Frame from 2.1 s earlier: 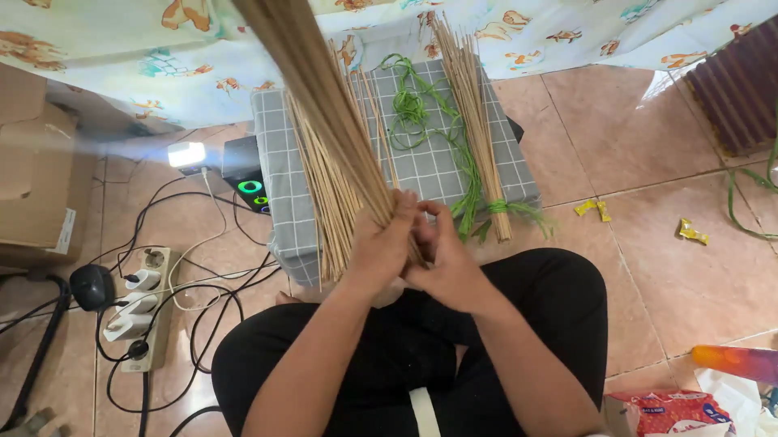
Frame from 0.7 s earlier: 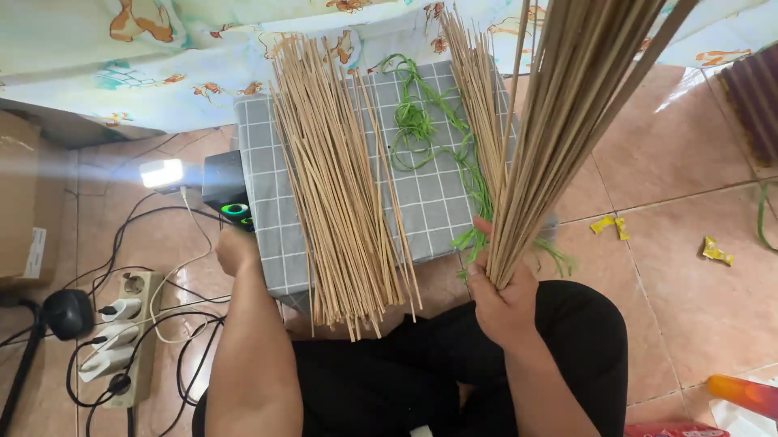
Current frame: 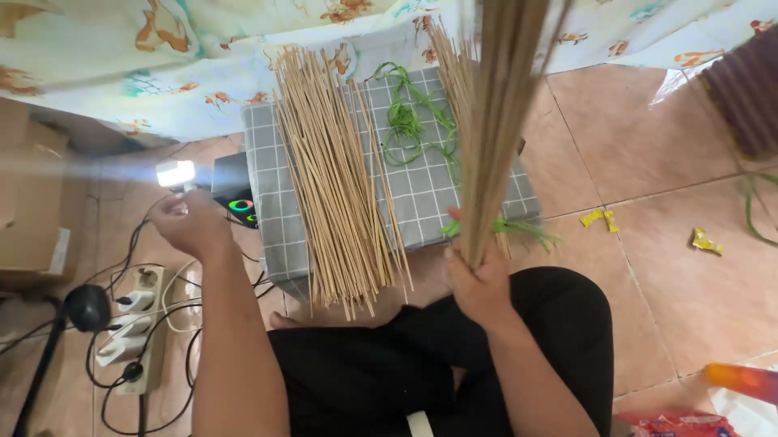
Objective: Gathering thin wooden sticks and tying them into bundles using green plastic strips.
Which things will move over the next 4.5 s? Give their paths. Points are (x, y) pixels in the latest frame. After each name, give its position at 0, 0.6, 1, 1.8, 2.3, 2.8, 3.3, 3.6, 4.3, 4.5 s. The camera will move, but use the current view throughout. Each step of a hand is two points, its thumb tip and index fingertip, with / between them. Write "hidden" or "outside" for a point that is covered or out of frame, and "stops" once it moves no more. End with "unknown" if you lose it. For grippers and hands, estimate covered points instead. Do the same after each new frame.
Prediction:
large bundle of thin wooden sticks: (501, 115) (128, 157) (207, 83) (330, 117) (225, 126) (214, 127) (248, 126) (258, 129) (265, 122) (267, 122)
small bunch of thin wooden sticks: hidden hidden hidden hidden hidden hidden (378, 183) (373, 183) (407, 152) (399, 165)
long green plastic strip: (402, 118) (402, 118) (404, 111) (441, 258) (447, 248) stops
left hand: (194, 196)/(183, 196) (279, 186)/(295, 187) (280, 152)/(275, 137) (377, 187)/(375, 177) (302, 171)/(309, 158) (300, 176)/(317, 173) (316, 176)/(331, 177) (323, 180)/(340, 182) (332, 180)/(347, 190) (331, 177)/(347, 191)
right hand: (449, 258)/(454, 213) (420, 205)/(421, 189) (399, 147)/(402, 144) (427, 172)/(420, 166) (495, 106)/(489, 102) (399, 237)/(424, 205) (393, 253)/(398, 214) (395, 244)/(394, 220) (437, 233)/(436, 229) (423, 241)/(433, 238)

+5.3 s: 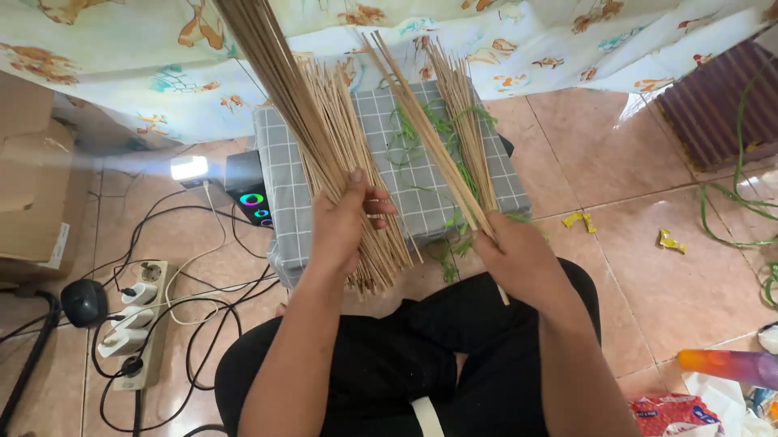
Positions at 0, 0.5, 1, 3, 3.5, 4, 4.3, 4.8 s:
large bundle of thin wooden sticks: (298, 107) (308, 126) (259, 135) (339, 96) (328, 107) (272, 123) (282, 129) (286, 170)
small bunch of thin wooden sticks: (435, 148) (356, 191) hidden hidden hidden hidden hidden hidden
long green plastic strip: (452, 243) (452, 243) (452, 243) (447, 193) (417, 198) (436, 298) (452, 262) (476, 210)
left hand: (355, 172)/(369, 185) (376, 170)/(376, 170) (385, 186)/(386, 176) (356, 174)/(354, 187) (372, 178)/(381, 178) (363, 177)/(384, 196) (371, 180)/(388, 225) (429, 252)/(445, 202)
right hand: (479, 233)/(493, 251) (409, 251)/(412, 263) (434, 224)/(408, 227) unknown

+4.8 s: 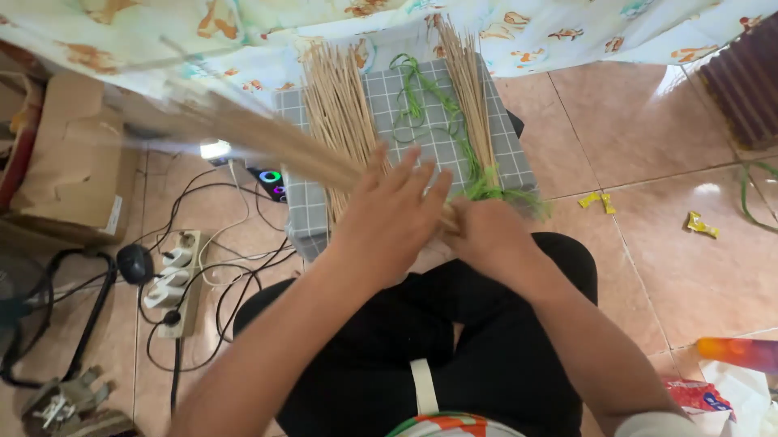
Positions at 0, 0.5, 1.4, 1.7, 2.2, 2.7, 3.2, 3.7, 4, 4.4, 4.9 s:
large bundle of thin wooden sticks: (292, 148) (205, 290) (313, 346) (313, 346) (439, 262) (204, 237) (215, 236) (185, 230) (247, 260) (209, 239) (203, 258)
long green plastic strip: (477, 188) (468, 197) (453, 259) (439, 209) (419, 241) (408, 185) (464, 248) (432, 243) (465, 255) (448, 283) (437, 253)
left hand: (421, 226)/(433, 175) (379, 256)/(367, 254) (425, 293)/(415, 265) (435, 294)/(424, 259) (435, 289)/(448, 227) (381, 194)/(378, 199) (388, 243)/(395, 253) (385, 222)/(388, 232) (402, 238)/(405, 242) (398, 241)/(395, 253) (390, 243)/(391, 254)
right hand: (443, 235)/(460, 226) (505, 214)/(473, 158) (455, 248)/(460, 211) (450, 242)/(461, 211) (446, 265)/(466, 210) (443, 283)/(435, 268) (472, 188)/(454, 184) (468, 276)/(460, 278) (442, 260)/(429, 258) (470, 247)/(453, 236) (462, 266)/(461, 265)

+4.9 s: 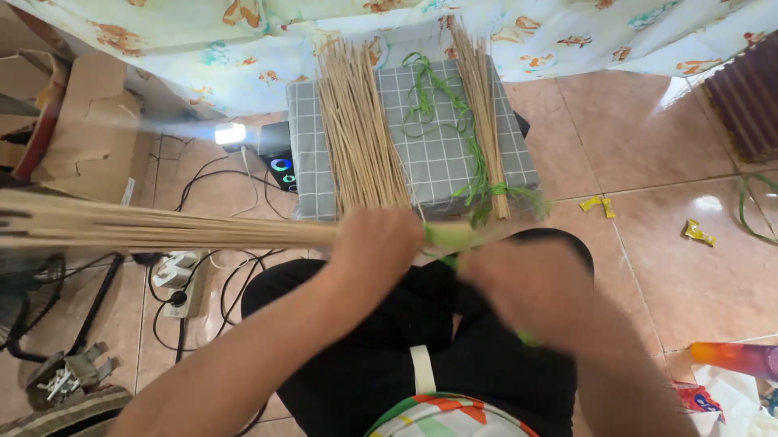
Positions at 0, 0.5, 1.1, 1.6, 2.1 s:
large bundle of thin wooden sticks: (219, 233) (213, 244) (254, 239) (245, 243) (238, 257)
long green plastic strip: (445, 243) (449, 259) (479, 275) (479, 276) (452, 247)
left hand: (400, 230)/(401, 241) (395, 232)/(396, 243) (426, 253)/(426, 261) (414, 256)/(421, 266) (415, 251)/(415, 254)
right hand: (471, 255)/(469, 254) (478, 267)/(471, 270) (467, 237)/(462, 223) (474, 210)/(465, 221) (461, 233)/(472, 235)

